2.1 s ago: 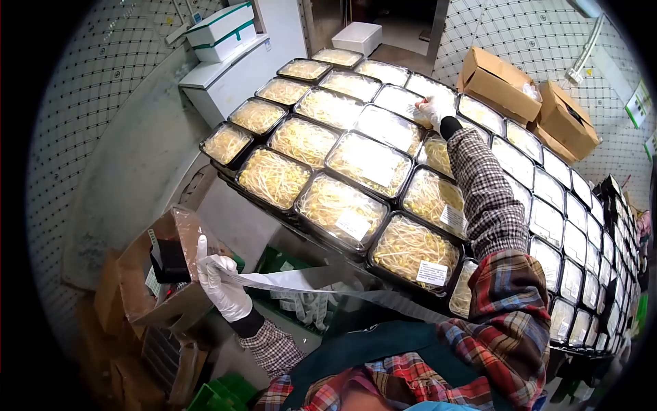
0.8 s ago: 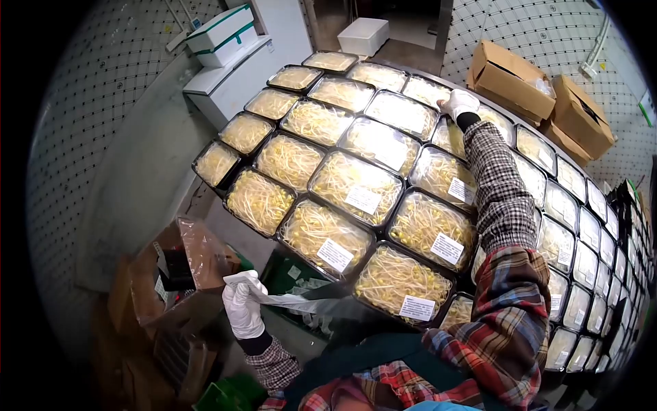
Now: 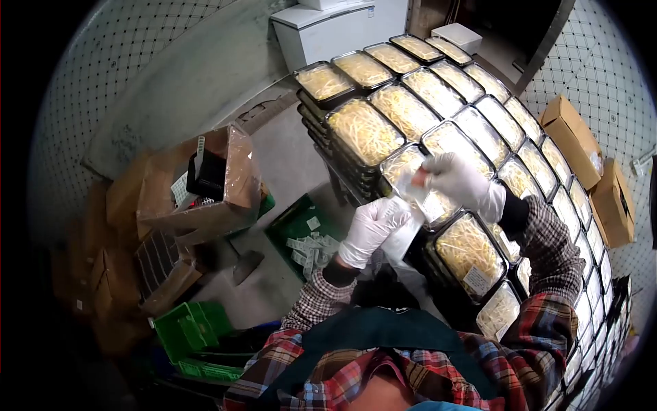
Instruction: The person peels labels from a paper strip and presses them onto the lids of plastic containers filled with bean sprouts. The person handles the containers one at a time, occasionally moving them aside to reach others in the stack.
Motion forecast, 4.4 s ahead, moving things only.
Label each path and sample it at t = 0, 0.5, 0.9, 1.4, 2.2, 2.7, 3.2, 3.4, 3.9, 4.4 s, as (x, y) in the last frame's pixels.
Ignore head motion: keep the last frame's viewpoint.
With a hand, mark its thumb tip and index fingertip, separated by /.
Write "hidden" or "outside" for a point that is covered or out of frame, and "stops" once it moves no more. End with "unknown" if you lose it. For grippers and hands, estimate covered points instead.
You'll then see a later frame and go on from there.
long white paper strip of text labels: (400, 234) (284, 270) (354, 316) (376, 297) (296, 203) (306, 157) (340, 170) (322, 160) (361, 146) (338, 144)
white text label: (413, 187) (367, 149) (375, 143) (372, 148) (369, 143) stops
left hand: (404, 210)/(404, 214) (263, 231)/(270, 221) (370, 305)/(383, 299) (388, 280)/(395, 261) (287, 160)/(291, 162) (308, 131)/(317, 125) (345, 159)/(353, 159) (311, 138)/(323, 136) (362, 127)/(365, 127) (322, 114)/(331, 122)
right hand: (417, 177)/(419, 174) (365, 138)/(380, 140) (386, 136)/(382, 121) (384, 141)/(378, 126) (420, 110)/(425, 116) (406, 116)/(415, 110) (445, 94)/(447, 96) (439, 91)/(448, 98) (389, 108)/(389, 114) (469, 76)/(475, 81)

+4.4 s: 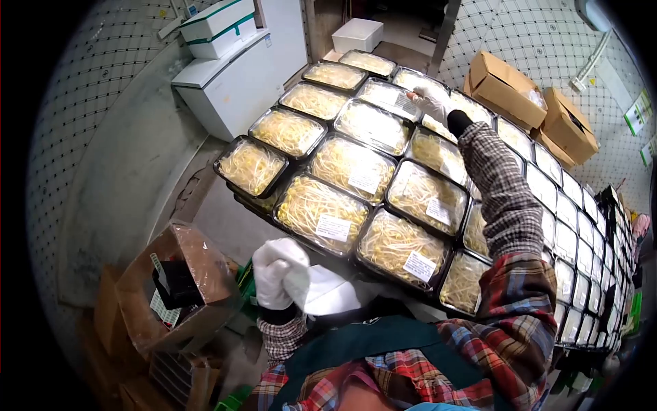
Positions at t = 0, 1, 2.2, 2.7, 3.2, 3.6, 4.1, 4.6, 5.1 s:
long white paper strip of text labels: (320, 290) (329, 268) (320, 271) (332, 261) (255, 314) (224, 319) (252, 289) (247, 300) (265, 261)
white text label: hidden hidden hidden hidden (267, 170) (256, 178) (251, 173) stops
white text label: hidden hidden hidden hidden hidden hidden (243, 268) (296, 139) (290, 139)
left hand: (285, 264)/(297, 259) (322, 247)/(320, 236) (268, 261)/(268, 241) (322, 235)/(325, 238) (229, 290)/(231, 282) (216, 306)/(209, 291) (242, 269)/(249, 264) (241, 283)/(242, 270) (249, 245)/(256, 245)
right hand: (410, 95)/(415, 97) (396, 103)/(406, 102) (428, 88)/(437, 89) (357, 166)/(357, 166) (266, 162)/(273, 166) (247, 171)/(259, 159) (242, 275)/(248, 261) (288, 133)/(299, 132) (253, 215)/(263, 214)

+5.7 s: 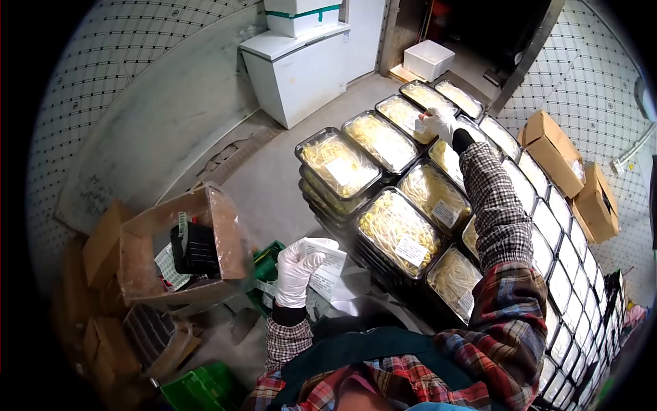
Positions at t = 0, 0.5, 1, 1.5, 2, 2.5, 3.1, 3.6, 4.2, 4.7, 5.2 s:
long white paper strip of text labels: (328, 272) (345, 256) (348, 269) (333, 272) (352, 260) (329, 294) (328, 307) (386, 306) (390, 306) (359, 276) (359, 276)
white text label: hidden hidden hidden hidden (367, 227) (470, 105) (466, 104) hidden hidden hidden hidden
left hand: (324, 254)/(325, 241) (345, 235)/(348, 230) (358, 252)/(361, 245) (347, 239)/(346, 227) (365, 228)/(363, 234) (350, 259)/(354, 254) (344, 282)/(349, 270) (388, 310)/(394, 307) (416, 313)/(411, 311) (319, 331)/(323, 333) (385, 311)/(375, 291)
right hand: (419, 117)/(425, 119) (401, 140)/(398, 140) (443, 107)/(439, 108) (435, 104)/(443, 102) (382, 235)/(382, 235) (473, 96)/(478, 100) (479, 107)/(479, 102) (504, 296)/(499, 286) (509, 372)/(515, 366) (393, 380)/(404, 382) (373, 344)/(374, 353)

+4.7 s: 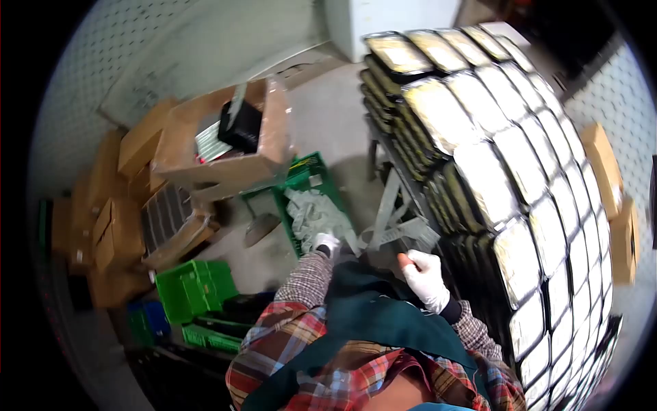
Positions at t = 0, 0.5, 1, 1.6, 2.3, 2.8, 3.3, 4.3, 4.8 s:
paper strip of QR code labels: (419, 232) (419, 232) (420, 233) (474, 336) outside outside outside outside outside
left hand: (333, 233)/(336, 237) (406, 220)/(401, 199) (415, 207)/(417, 204) (475, 349)/(480, 341) outside outside outside outside outside
right hand: (398, 259)/(408, 271) (386, 233)/(383, 246) (412, 263)/(406, 279) (489, 359)/(496, 352) outside outside outside outside outside

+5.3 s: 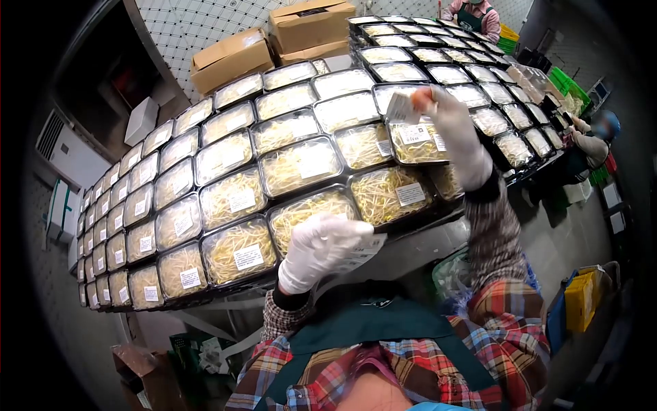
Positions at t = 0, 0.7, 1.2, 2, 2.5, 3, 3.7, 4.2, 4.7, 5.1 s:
paper strip of QR code labels: (359, 252) (352, 260) (351, 272) (294, 263) (330, 245) (448, 254) (437, 200) (433, 214) (421, 204) (406, 189)
black lidded container of bean sprouts: (423, 141) (423, 141) (423, 141) (335, 139) (287, 169) stops
black lidded container of bean sprouts: (395, 100) (395, 100) (395, 100) (302, 101) (266, 127) stops
white QR code label: (415, 134) (415, 134) (415, 134) (314, 141) (262, 171) stops
white QR code label: (402, 108) (399, 83) (395, 99) (287, 109) (249, 131) stops
white QR code label: hidden hidden hidden hidden (338, 232) (452, 178) stops
white QR code label: hidden hidden hidden hidden hidden hidden (444, 194) (425, 130) stops
left hand: (357, 240)/(361, 229) (345, 255)/(350, 240) (338, 266)/(342, 249) (278, 249)/(280, 245) (326, 232)/(317, 238) (443, 250)/(458, 235) (446, 198)/(440, 195) (435, 207)/(436, 196) (420, 181)/(414, 184) (398, 166)/(395, 169)
right hand: (409, 104)/(405, 108) (400, 80)/(405, 80) (402, 91)/(410, 82) (343, 83)/(348, 91) (348, 233)/(341, 220) (455, 171)/(461, 172) (454, 199)/(452, 194) (427, 129)/(438, 126) (437, 169)/(432, 169) (412, 169)/(406, 167)

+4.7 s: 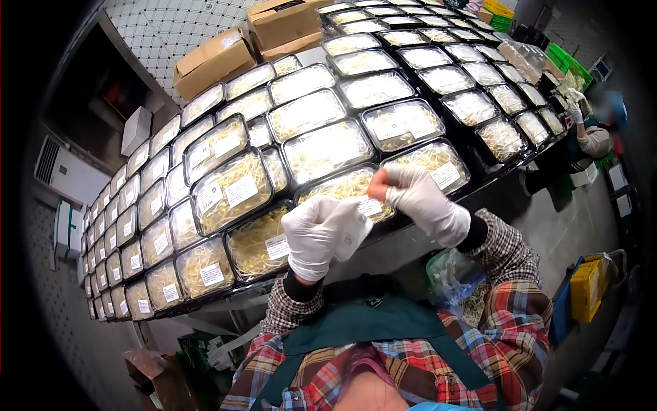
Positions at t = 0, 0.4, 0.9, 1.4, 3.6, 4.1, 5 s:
paper strip of QR code labels: (352, 231) (335, 213) (336, 240) (307, 226) (330, 202) (349, 209) (324, 236)
white QR code label: hidden (338, 190) (366, 87) (365, 91) (365, 91) hidden hidden
left hand: (350, 204)/(345, 207) (324, 188)/(324, 189) (336, 239)/(347, 224) (297, 220)/(298, 219) (318, 192)/(315, 205) (336, 210)/(339, 201) (321, 227)/(319, 222)
right hand: (372, 187)/(368, 186) (341, 190)/(337, 186) (363, 80)/(370, 82) (336, 152)/(327, 146) (310, 76)/(300, 74) (289, 72)/(288, 74) (295, 128)/(286, 129)

